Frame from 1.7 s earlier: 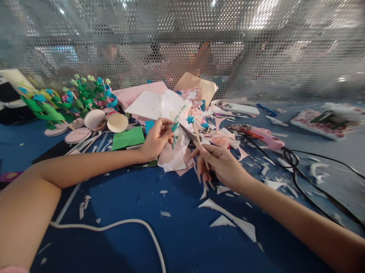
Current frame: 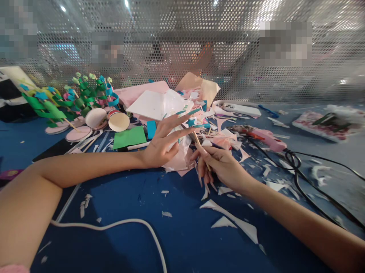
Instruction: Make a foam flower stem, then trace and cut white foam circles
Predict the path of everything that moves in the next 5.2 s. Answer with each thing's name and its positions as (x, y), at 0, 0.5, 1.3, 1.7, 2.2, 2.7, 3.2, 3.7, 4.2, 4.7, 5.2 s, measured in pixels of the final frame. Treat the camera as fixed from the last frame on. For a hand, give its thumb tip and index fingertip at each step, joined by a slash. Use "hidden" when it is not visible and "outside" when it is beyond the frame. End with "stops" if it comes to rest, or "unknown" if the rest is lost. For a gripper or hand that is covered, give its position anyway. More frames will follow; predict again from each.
wooden stick with blue foam star: (197, 139) (197, 139) (195, 138) (193, 139) (194, 140) (199, 138) (210, 138) (208, 138) (208, 138) (208, 139) (204, 140)
left hand: (176, 142)/(199, 130) (176, 141)/(198, 130) (187, 150)/(197, 139) (185, 147)/(196, 140) (184, 148)/(194, 141) (185, 146)/(195, 139) (179, 129)/(181, 131) (173, 125)/(174, 130) (176, 129)/(180, 127) (168, 118)/(169, 133) (169, 123)/(162, 134)
right hand: (197, 149)/(192, 160) (196, 149)/(191, 159) (196, 150)/(194, 161) (195, 150)/(192, 162) (196, 151)/(190, 161) (199, 148)/(194, 158) (206, 138)/(202, 149) (205, 139)/(201, 151) (205, 139)/(200, 151) (205, 140)/(200, 151) (202, 144)/(198, 156)

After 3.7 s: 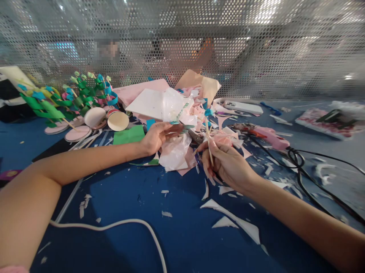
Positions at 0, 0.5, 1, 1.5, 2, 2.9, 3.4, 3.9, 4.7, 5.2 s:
wooden stick with blue foam star: (209, 136) (208, 137) (208, 138) (204, 139) (200, 142) (198, 139) (198, 139) (192, 140) stops
left hand: (172, 124)/(174, 129) (176, 128)/(180, 126) (167, 117)/(168, 131) (169, 122)/(162, 133) (172, 126)/(163, 132) (167, 139)/(166, 133) (169, 138)/(168, 133) (178, 132)/(174, 132) (187, 137)/(182, 136) (176, 131)/(180, 124)
right hand: (205, 138)/(201, 150) (205, 138)/(201, 151) (205, 139)/(200, 150) (202, 143)/(199, 155) (198, 146)/(197, 159) (198, 146)/(195, 159) (198, 147)/(197, 160) (191, 154)/(195, 164) stops

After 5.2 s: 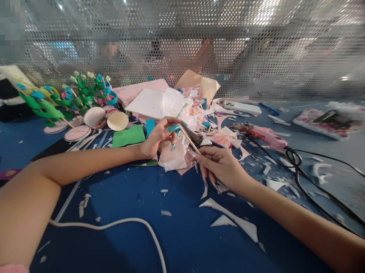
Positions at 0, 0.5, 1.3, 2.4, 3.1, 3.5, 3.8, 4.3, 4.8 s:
left hand: (175, 130)/(179, 124) (172, 128)/(177, 123) (173, 130)/(176, 123) (173, 130)/(176, 123) (172, 131)/(176, 122) (173, 131)/(176, 122) (174, 130)/(177, 122) (177, 132)/(177, 123) (181, 140)/(178, 123)
right hand: (190, 156)/(194, 164) (191, 155)/(194, 164) (192, 154)/(195, 164) (192, 153)/(195, 163) (191, 153)/(194, 161) (192, 153)/(192, 159) (190, 155)/(191, 159) (192, 155)/(186, 154) (194, 151)/(187, 153)

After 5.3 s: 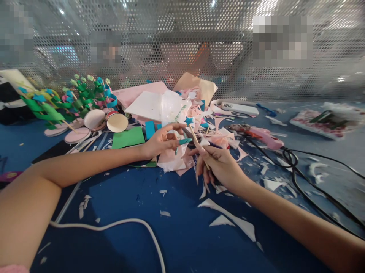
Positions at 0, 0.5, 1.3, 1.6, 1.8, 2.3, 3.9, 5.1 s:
wooden stick with blue foam star: (196, 138) (200, 144) (206, 140) (203, 139) (201, 139) (194, 137) (123, 156) (123, 156)
green foam sheet: (128, 138) (128, 138) (128, 138) (128, 138) (127, 139) (127, 132) (173, 113) (165, 64)
blue-handled scissors: (196, 141) (196, 141) (196, 141) (196, 141) (196, 141) (196, 141) (196, 141) (221, 127)
left hand: (185, 143)/(186, 127) (186, 149)/(191, 145) (150, 135)/(149, 118) (147, 135)/(148, 114) (142, 139)/(145, 123) (135, 121)/(141, 117) (174, 116)/(168, 100) (171, 86)/(152, 54)
right hand: (196, 146)/(188, 155) (197, 143)/(197, 153) (200, 142)/(201, 152) (198, 142)/(201, 153) (195, 144)/(200, 153) (189, 142)/(191, 154) (233, 130)/(232, 138) (239, 145)/(212, 150)

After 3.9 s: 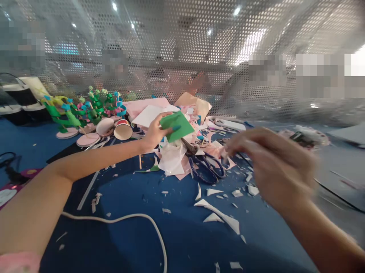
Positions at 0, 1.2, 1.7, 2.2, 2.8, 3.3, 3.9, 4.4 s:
green foam sheet: (176, 127) (174, 93) (179, 100) (184, 115) (185, 116) stops
blue-handled scissors: (195, 155) (213, 141) (214, 147) (211, 149) (208, 150) stops
left hand: (177, 129)/(173, 116) (179, 109)/(165, 85) (185, 121)/(173, 93) (193, 135)/(182, 105) (192, 138)/(181, 106) stops
right hand: (222, 144)/(221, 150) (225, 154)/(207, 158) (210, 150)/(204, 162) unknown

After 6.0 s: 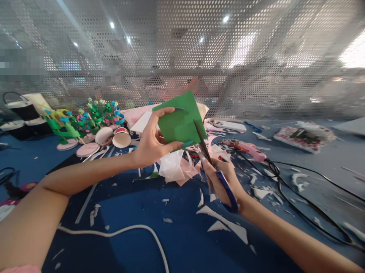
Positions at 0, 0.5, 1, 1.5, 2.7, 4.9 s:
green foam sheet: (180, 121) (181, 122) (185, 129) (187, 131) (186, 133) (189, 144)
blue-handled scissors: (206, 154) (207, 154) (208, 156) (209, 158) (209, 159) (212, 166)
left hand: (188, 146)/(174, 112) (187, 146)/(174, 112) (189, 153)/(181, 118) (191, 156)/(181, 122) (191, 156)/(181, 122) (194, 168)/(184, 134)
right hand: (199, 161)/(205, 176) (199, 160)/(208, 176) (195, 164)/(199, 172) (196, 166)/(201, 174) (194, 164)/(205, 177) (200, 168)/(201, 176)

